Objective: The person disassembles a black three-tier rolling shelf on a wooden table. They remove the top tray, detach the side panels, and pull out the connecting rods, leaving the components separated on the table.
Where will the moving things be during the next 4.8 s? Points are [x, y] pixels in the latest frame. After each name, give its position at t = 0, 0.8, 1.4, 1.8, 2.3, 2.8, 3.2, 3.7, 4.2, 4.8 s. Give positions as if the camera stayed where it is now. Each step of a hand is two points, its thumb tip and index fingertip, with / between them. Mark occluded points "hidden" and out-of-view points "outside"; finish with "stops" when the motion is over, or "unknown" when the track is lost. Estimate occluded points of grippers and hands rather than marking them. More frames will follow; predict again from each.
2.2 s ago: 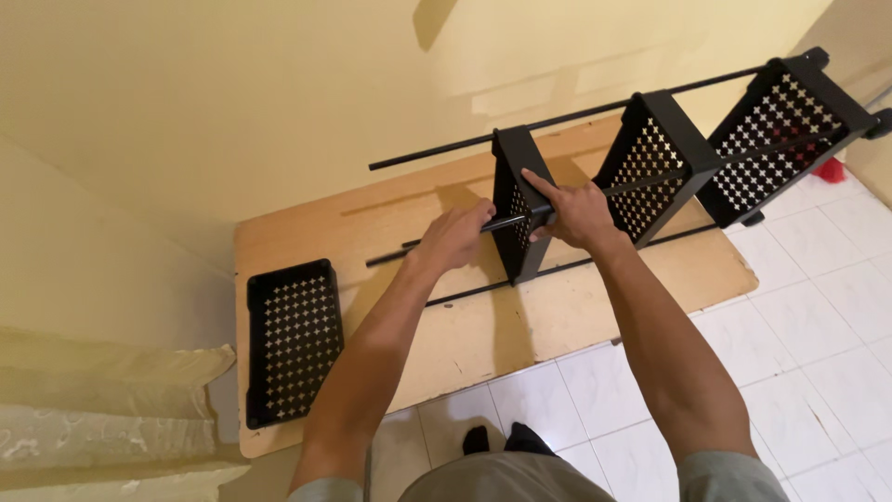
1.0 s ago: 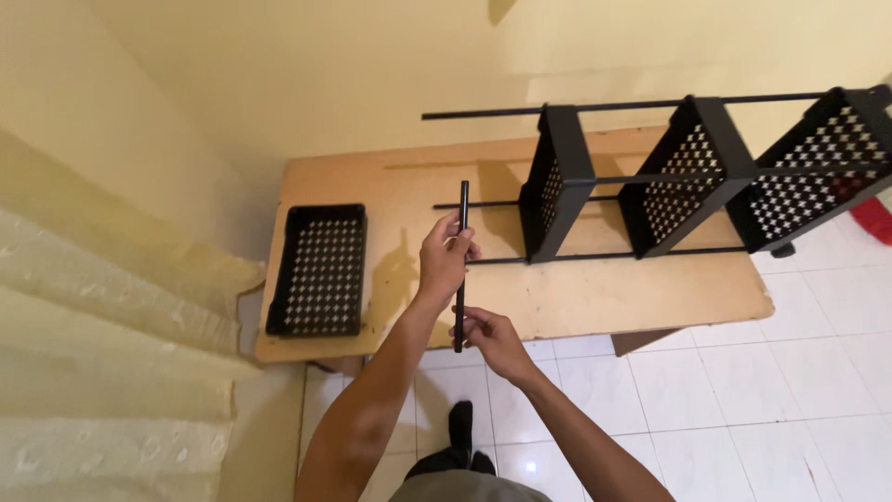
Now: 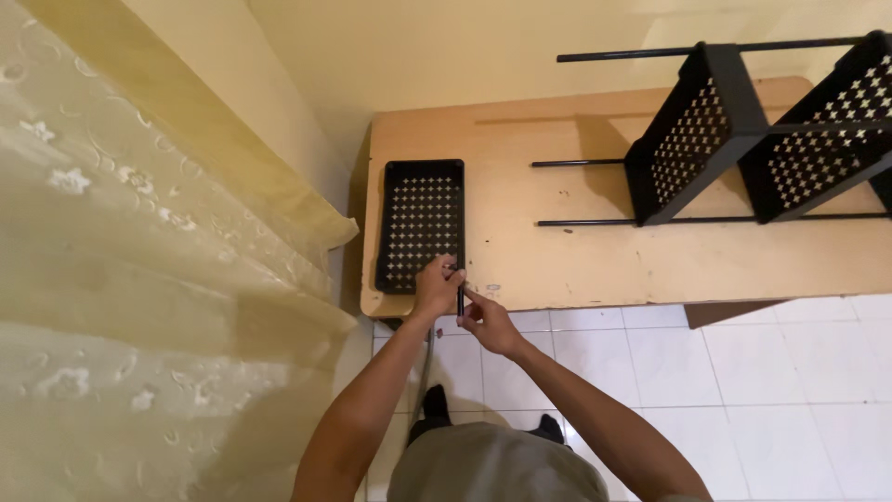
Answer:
black three-tier rolling shelf: [822, 137] [822, 137] [822, 137] [822, 137] [822, 137] [822, 137] [822, 137] outside outside outside
black connecting rod: [461, 251] [411, 223] [390, 224] hidden hidden hidden hidden hidden hidden hidden
left hand: [462, 272]/[454, 260] [401, 253]/[408, 239] [382, 248]/[392, 234] [418, 252]/[430, 239] [547, 292]/[552, 287] [641, 323]/[640, 321] [656, 288]/[655, 284] [718, 220]/[695, 190] [740, 192]/[717, 202] [768, 171]/[752, 171]
right hand: [461, 321]/[464, 287] [409, 269]/[413, 263] [416, 262]/[417, 253] [473, 272]/[477, 269] [593, 321]/[596, 319] [685, 341]/[684, 337] [735, 321]/[734, 321] [831, 246]/[842, 244] [881, 190]/outside outside

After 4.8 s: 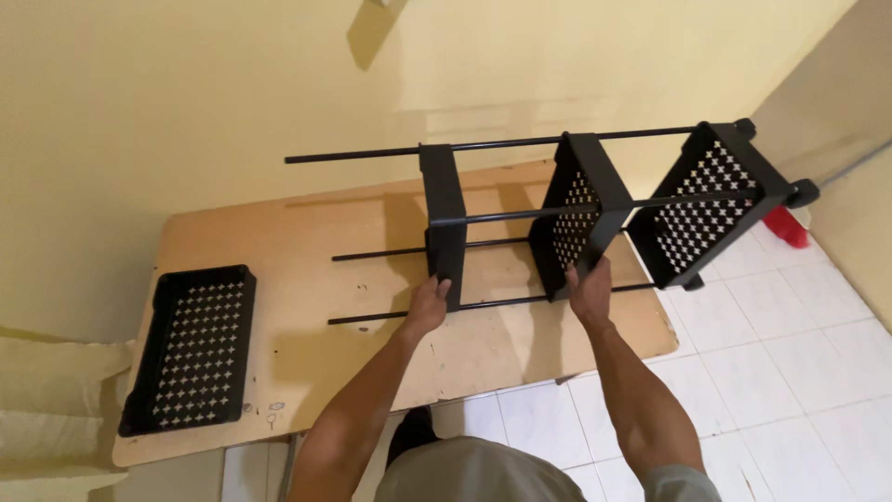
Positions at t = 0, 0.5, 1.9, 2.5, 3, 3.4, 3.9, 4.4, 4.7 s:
black three-tier rolling shelf: [581, 216] [574, 213] [553, 211] [539, 206] [518, 220] [505, 228] [491, 235] stops
black connecting rod: [381, 317] [381, 317] [381, 317] [381, 317] [357, 319] [366, 326] [367, 328] [377, 330] [377, 328]
left hand: [448, 278]/[445, 275] [445, 238]/[445, 243] [433, 217]/[435, 233] [423, 257]/[418, 262] [400, 306]/[398, 297] [387, 313]/[385, 311] [378, 317]/[376, 318] [386, 316]/[376, 328] [383, 313]/[381, 313]
right hand: [568, 267]/[592, 251] [574, 227]/[600, 216] [558, 204]/[578, 194] [474, 267]/[477, 253] [417, 313]/[422, 259] [412, 317]/[407, 273] [408, 317]/[397, 278] [411, 322]/[397, 282] [398, 328]/[404, 278]

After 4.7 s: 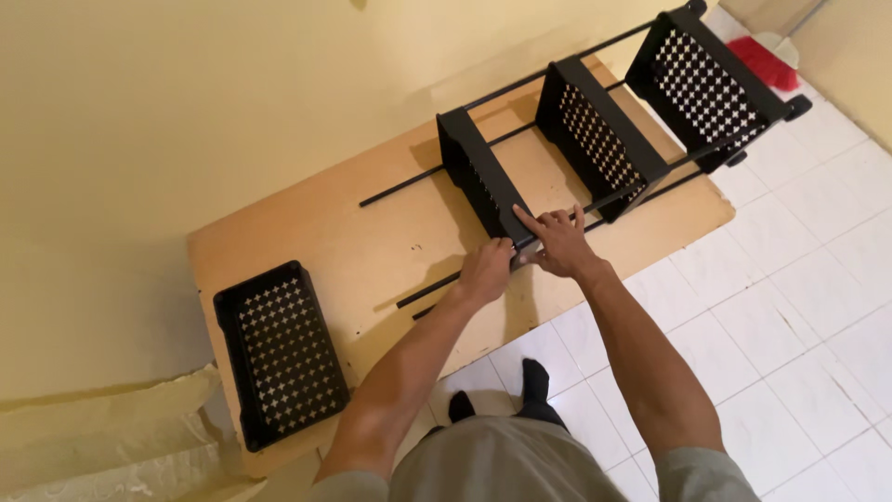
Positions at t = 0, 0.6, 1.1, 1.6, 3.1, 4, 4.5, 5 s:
black connecting rod: [454, 278] [455, 278] [457, 275] [456, 272] [456, 278] [455, 280] [426, 287] [433, 305]
left hand: [511, 251]/[507, 252] [509, 248]/[513, 253] [513, 252]/[506, 248] [518, 247]/[514, 251] [517, 252]/[512, 258] [515, 251]/[509, 257] [467, 248]/[467, 260] [430, 242]/[439, 236]
right hand: [524, 261]/[517, 211] [542, 246]/[520, 211] [539, 243]/[519, 209] [542, 240]/[522, 206] [540, 247]/[521, 212] [540, 245]/[521, 211] [540, 246]/[520, 211] [524, 261]/[528, 219]

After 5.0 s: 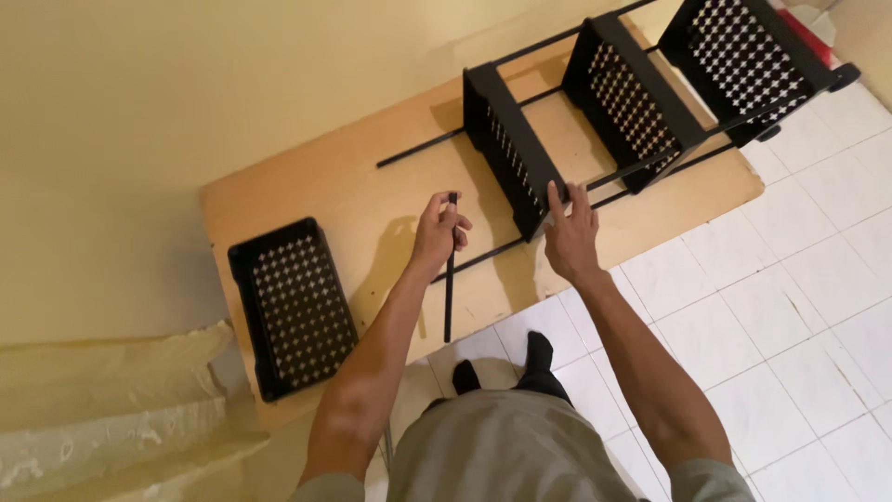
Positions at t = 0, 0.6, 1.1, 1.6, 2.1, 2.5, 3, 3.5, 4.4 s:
black three-tier rolling shelf: [631, 103] [601, 94] stops
black connecting rod: [450, 268] [445, 272] [449, 329] [446, 389] [323, 381] [251, 350] [242, 336] [231, 326] [217, 325]
left hand: [453, 203]/[461, 197] [399, 219]/[416, 219] [384, 317]/[381, 307] [405, 463]/[401, 454] [337, 460]/[325, 453] [261, 427]/[252, 416] [253, 395]/[243, 387] [241, 380]/[232, 375] [235, 382]/[237, 376]
right hand: [547, 227]/[554, 183] [483, 315]/[471, 305] [522, 339]/[512, 331] [485, 333]/[488, 317] [330, 410]/[330, 389] [267, 378]/[276, 366] [266, 359]/[274, 344] [262, 351]/[258, 342] [261, 351]/[257, 345]

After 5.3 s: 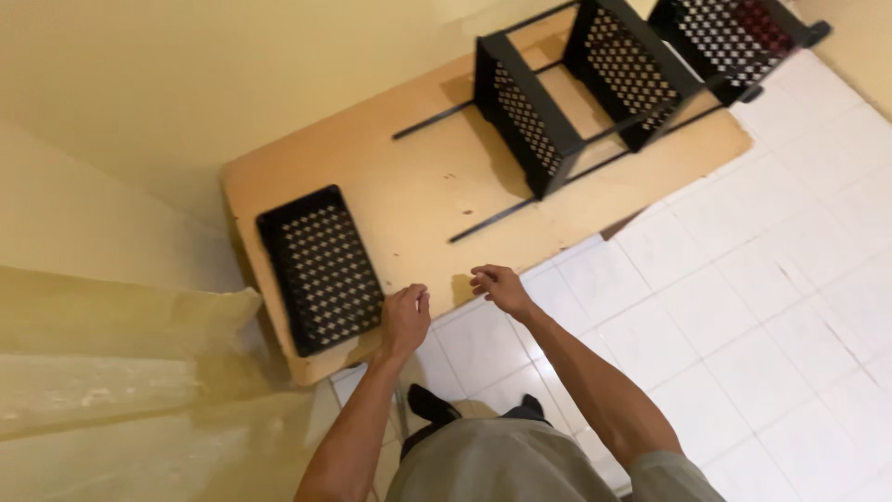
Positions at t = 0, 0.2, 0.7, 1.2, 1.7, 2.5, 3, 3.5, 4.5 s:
black three-tier rolling shelf: [630, 70] [630, 70] [630, 70] [630, 70] [604, 57] [591, 60] [588, 50] [593, 41] [620, 28]
left hand: [427, 295]/[424, 291] [496, 298]/[494, 295] [611, 296]/[608, 293] [616, 190]/[614, 188] [603, 152]/[577, 144] [611, 132]/[585, 134] [624, 121]/[586, 124] [619, 103]/[588, 118] [646, 22]/[618, 19]
right hand: [480, 274]/[474, 273] [559, 285]/[551, 283] [700, 294]/[690, 290] [731, 245]/[719, 241] [745, 143]/[737, 139] [691, 83]/[699, 60] [700, 67]/[713, 32] [707, 57]/[725, 19] outside

